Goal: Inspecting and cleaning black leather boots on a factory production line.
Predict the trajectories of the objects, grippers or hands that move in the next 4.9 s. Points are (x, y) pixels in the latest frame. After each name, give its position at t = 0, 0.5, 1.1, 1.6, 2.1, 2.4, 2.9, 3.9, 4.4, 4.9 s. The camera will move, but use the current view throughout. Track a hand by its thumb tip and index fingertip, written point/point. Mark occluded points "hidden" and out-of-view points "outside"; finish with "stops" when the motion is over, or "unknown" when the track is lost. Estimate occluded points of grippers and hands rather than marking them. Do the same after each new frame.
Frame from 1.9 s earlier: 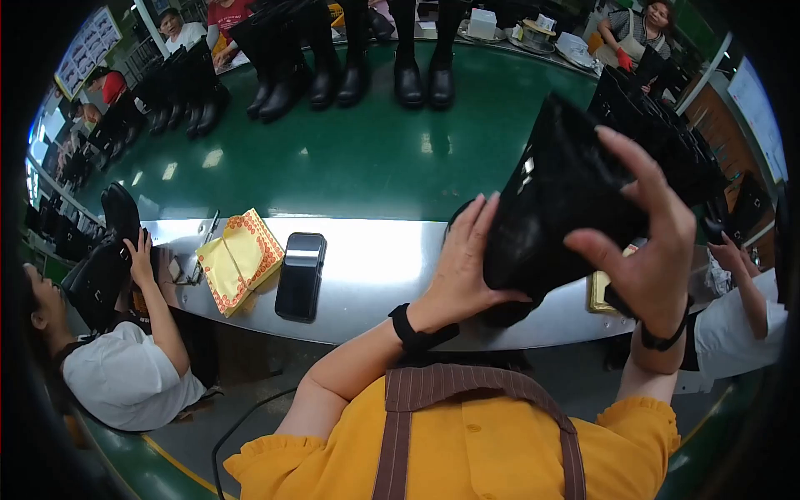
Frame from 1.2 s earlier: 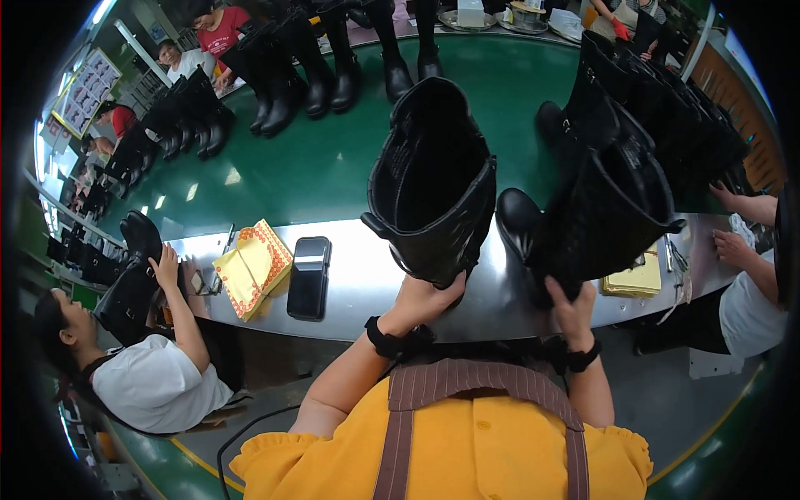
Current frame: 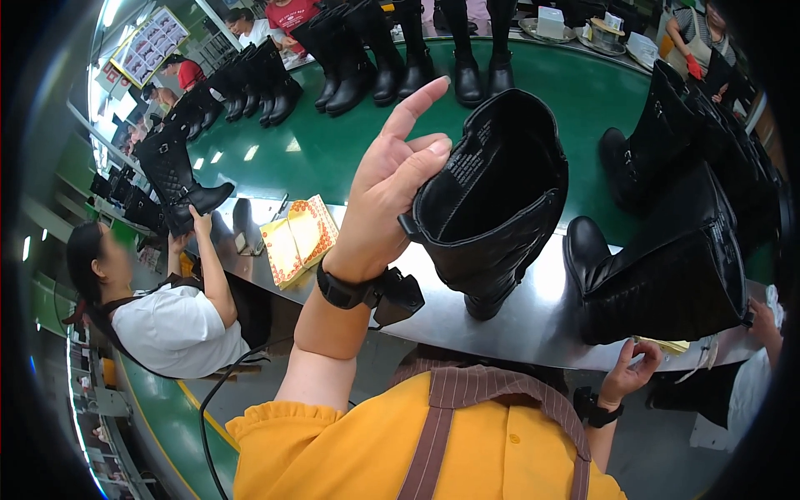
black quilted leather boot: (490, 210) (488, 205) (494, 213) (505, 225) (493, 246) (466, 218) (447, 213) (485, 213) (473, 218) (463, 203)
black quilted leather boot: (656, 269) (668, 272) stops
left hand: (446, 144)/(442, 87) (434, 157)/(441, 83) (437, 152)/(433, 91) (490, 273)/(448, 175) (456, 354)/(448, 367) (458, 247)/(330, 234) (481, 309)/(475, 294) (476, 255)/(459, 161) (478, 258)/(361, 231) (487, 301)/(459, 262)
right hand: (630, 342)/(639, 347) (726, 335)/(721, 324) (727, 217)/(711, 220) (607, 358)/(609, 342) (545, 238)/(539, 229) (536, 274)/(542, 253) (494, 298)/(494, 315) (506, 265)/(495, 278) (506, 264)/(499, 285) (538, 283)/(526, 295)

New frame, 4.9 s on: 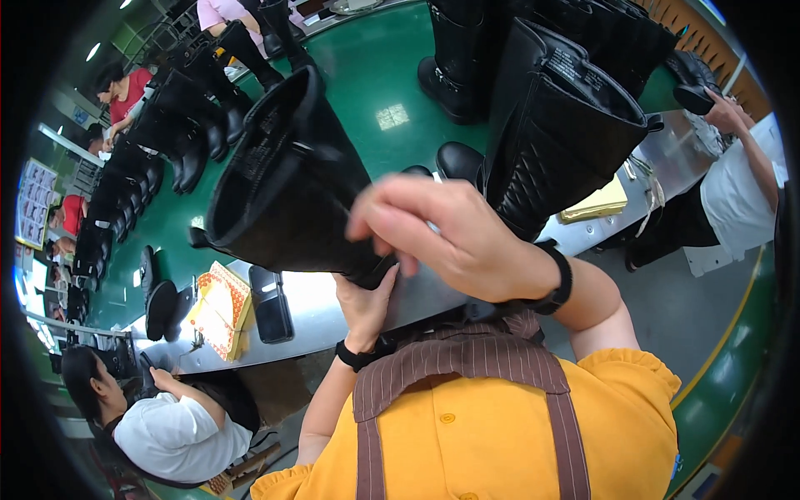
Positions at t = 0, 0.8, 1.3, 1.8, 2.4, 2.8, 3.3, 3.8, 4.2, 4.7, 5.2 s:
black quilted leather boot: (300, 194) (309, 201) (309, 201) (309, 201) (320, 217) (321, 247) (477, 147) (442, 205) (465, 258) (444, 168) (456, 78)
black quilted leather boot: (550, 137) (546, 131) (575, 138) (543, 131) (564, 170) (587, 206) (576, 147) (554, 292) (535, 369) (483, 224) (522, 131)
left hand: (395, 266)/(350, 247) (493, 220)/(491, 230) (545, 129)/(553, 174) (368, 303)/(325, 262) (391, 229)/(399, 210) (434, 257)/(430, 231) (377, 218)/(407, 198) (380, 237)/(404, 229) (404, 248)/(429, 248) (399, 234)/(435, 237) (395, 219)/(410, 216)
right hand: (371, 220)/(378, 239) (514, 230)/(518, 202) (515, 221)/(525, 192) (512, 232)/(512, 194) (513, 222)/(487, 206) (472, 245)/(473, 218) (466, 274)/(461, 237) (542, 179)/(558, 126) (585, 263)/(562, 250) (543, 147)/(547, 100) (627, 61)/(646, 44)

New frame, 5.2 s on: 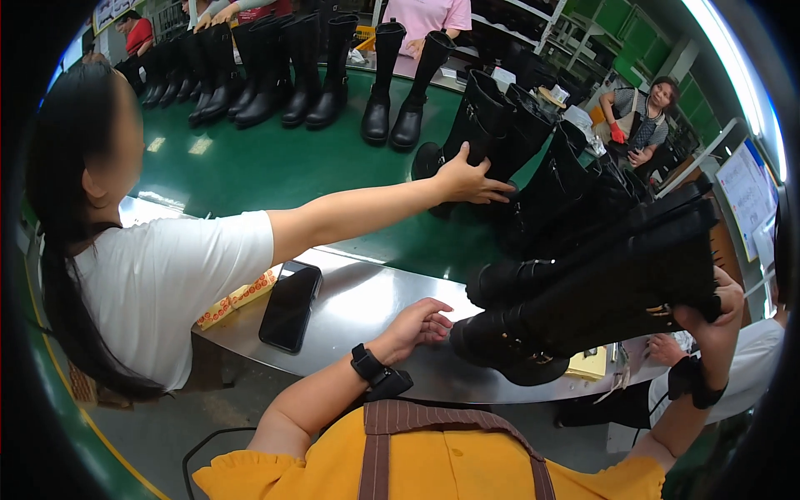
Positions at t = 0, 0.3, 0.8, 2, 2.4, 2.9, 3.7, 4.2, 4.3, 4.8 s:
black quilted leather boot: (588, 260) (559, 300) (544, 204) (480, 150) stops
black quilted leather boot: (594, 312) (576, 338) (516, 192) (452, 137) stops
black quilted leather boot: (381, 87) (381, 87) (381, 87) (381, 87) (381, 87) (373, 78) (348, 65) (465, 218) (464, 228) (487, 257)
small metal thread snips: (620, 355) (620, 355) (620, 355) (620, 355) (620, 355) (620, 355) (620, 355) (624, 344) (633, 348) (468, 300)
left hand: (439, 306)/(451, 310) (438, 305)/(447, 309) (414, 282)/(422, 282) (404, 278)/(410, 279) (433, 157)/(430, 156) (374, 123)/(343, 118) (353, 121)/(351, 127) (462, 287)/(413, 253) (455, 298)/(403, 262) (444, 323)/(408, 280)
right hand: (678, 313)/(692, 307) (635, 316)/(643, 306) (595, 123)/(600, 130) (465, 295)/(477, 260) (502, 370)/(510, 353) (503, 374)/(512, 357) (608, 348)/(605, 350) (629, 348)/(632, 351) (639, 346)/(640, 348) (470, 313)/(483, 318)

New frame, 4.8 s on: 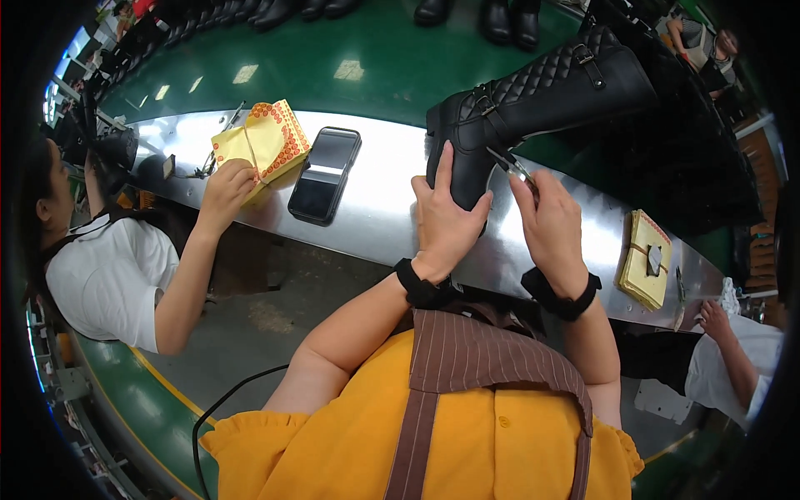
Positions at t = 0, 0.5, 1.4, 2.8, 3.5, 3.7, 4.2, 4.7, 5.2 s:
black quilted leather boot: (531, 110) (523, 104) (522, 100) (526, 103) (478, 100) (481, 98) (521, 110) (449, 60) outside
small metal thread snips: (512, 167) (480, 140) (480, 140) (478, 136) (539, 172) (550, 181) (580, 243) (562, 255) (560, 260)
left hand: (486, 200)/(443, 147) (490, 200)/(445, 145) (494, 200)/(446, 145) (489, 201)/(444, 146) (469, 179)/(434, 139) (473, 179)/(443, 144) (449, 201)/(416, 140) (444, 187)/(405, 137) (377, 55)/(336, 32)
right hand: (515, 182)/(530, 192) (472, 145)/(494, 156) (473, 147)/(495, 157) (474, 143)/(494, 152) (541, 187)/(557, 206) (555, 201)/(568, 220) (580, 251)/(586, 271) (561, 266)/(569, 281) (558, 271)/(566, 285)

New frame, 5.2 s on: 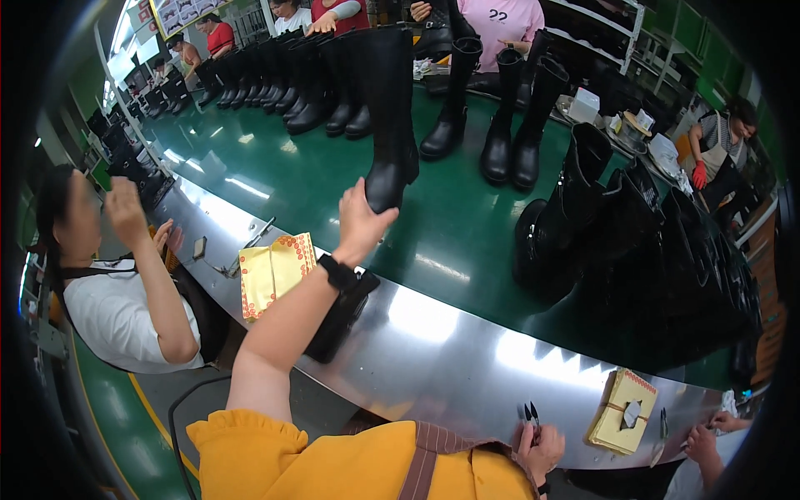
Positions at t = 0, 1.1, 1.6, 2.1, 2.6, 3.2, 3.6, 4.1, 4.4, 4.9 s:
black quilted leather boot: (501, 119) (501, 119) (501, 119) (516, 114) (547, 464) (590, 463) (582, 423) (583, 399) (582, 393) (586, 386)
black quilted leather boot: (390, 122) (415, 101) (415, 101) (415, 101) (415, 101) (415, 101) hidden hidden hidden hidden
small metal thread snips: (532, 417) (534, 424) (533, 418) (532, 429) (541, 416) (545, 442) (528, 423) (537, 405) (536, 396) (540, 392)
left hand: (394, 211)/(361, 178) (444, 152)/(441, 144) (495, 190)/(469, 164) (500, 165)/(478, 155) (490, 353)/(453, 294) (520, 406)/(504, 357) (518, 411)/(497, 361) (526, 406)/(511, 364) (526, 405)/(511, 365) (532, 415)/(513, 366)
right hand: (529, 426)/(535, 438) (530, 430)/(537, 439) (530, 426)/(537, 437) (527, 435)/(536, 435) (539, 423)/(545, 433) (536, 455)/(556, 446) (521, 431)/(536, 422) (531, 405)/(545, 396) (532, 397)/(544, 388) (535, 392)/(546, 385)

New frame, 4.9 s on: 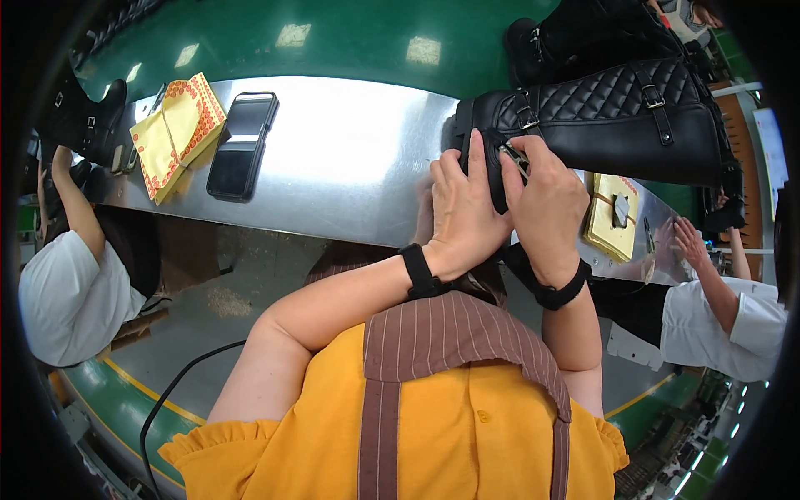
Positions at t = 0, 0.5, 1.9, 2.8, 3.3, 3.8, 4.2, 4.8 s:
black quilted leather boot: (581, 127) (581, 131) (578, 131) (578, 134) (577, 135) (576, 136) (583, 135) (471, 15)
small metal thread snips: (515, 156) (519, 155) (528, 150) (543, 147) (540, 149) (540, 152) (545, 149) (590, 204)
right hand: (509, 157)/(521, 146) (513, 155)/(526, 146) (521, 147)/(533, 140) (533, 145)/(545, 141) (531, 146)/(542, 145) (531, 146)/(542, 143) (547, 154)/(555, 147) (588, 214)/(596, 207)

